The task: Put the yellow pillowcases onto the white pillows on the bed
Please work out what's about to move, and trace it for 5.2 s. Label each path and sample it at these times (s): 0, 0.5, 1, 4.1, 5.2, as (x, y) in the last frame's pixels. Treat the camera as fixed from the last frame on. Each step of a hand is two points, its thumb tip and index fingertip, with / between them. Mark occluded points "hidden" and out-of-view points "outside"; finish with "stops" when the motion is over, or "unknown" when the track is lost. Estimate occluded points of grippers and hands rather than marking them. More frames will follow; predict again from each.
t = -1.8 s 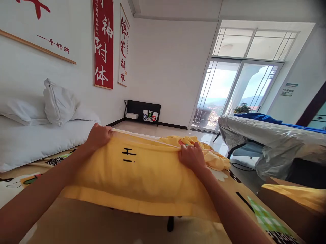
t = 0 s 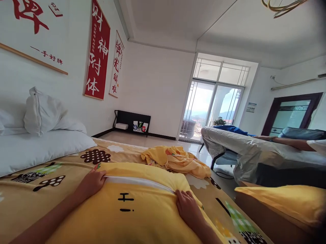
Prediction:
pillow in yellow "Hi" pillowcase: (138, 200) (139, 200) (139, 198) (138, 196) (137, 191)
right hand: (182, 197)/(177, 196) (185, 209)/(180, 205) (185, 208)/(178, 201) (183, 208)/(177, 201) (187, 193)/(184, 195)

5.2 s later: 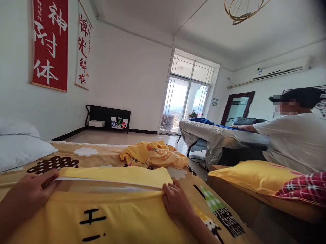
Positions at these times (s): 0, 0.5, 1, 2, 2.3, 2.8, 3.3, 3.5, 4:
pillow in yellow "Hi" pillowcase: (110, 207) (112, 209) (110, 210) (109, 213) (110, 221) (111, 218) (115, 206) (114, 213) (111, 212)
right hand: (167, 193)/(164, 196) (150, 193)/(148, 200) (155, 177)/(154, 185) (135, 191)/(131, 190) (134, 197)/(132, 204) (127, 179)/(124, 175) (125, 182)/(123, 184) (126, 189)/(125, 193) (146, 185)/(143, 184)

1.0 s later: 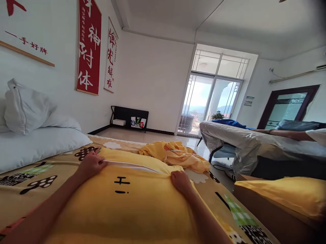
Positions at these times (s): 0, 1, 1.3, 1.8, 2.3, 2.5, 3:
pillow in yellow "Hi" pillowcase: (133, 193) (133, 196) (134, 202) (134, 200) (137, 192) (136, 197) (135, 195)
left hand: (110, 165)/(102, 170) (130, 185)/(129, 180) (130, 189)/(126, 189) (142, 184)/(140, 184) (140, 174)/(142, 175) (141, 177)/(141, 179) (117, 175)/(120, 168)
right hand: (173, 174)/(172, 181) (154, 182)/(151, 181) (153, 188)/(151, 193) (147, 171)/(144, 167) (146, 173)/(144, 175) (146, 179)/(145, 183) (165, 178)/(161, 178)

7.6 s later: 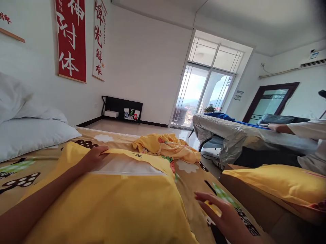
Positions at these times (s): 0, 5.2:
pillow in yellow "Hi" pillowcase: (117, 192) (108, 181)
left hand: (111, 151)/(108, 156) (118, 176)/(137, 170)
right hand: (199, 200)/(192, 194) (175, 125)/(175, 130)

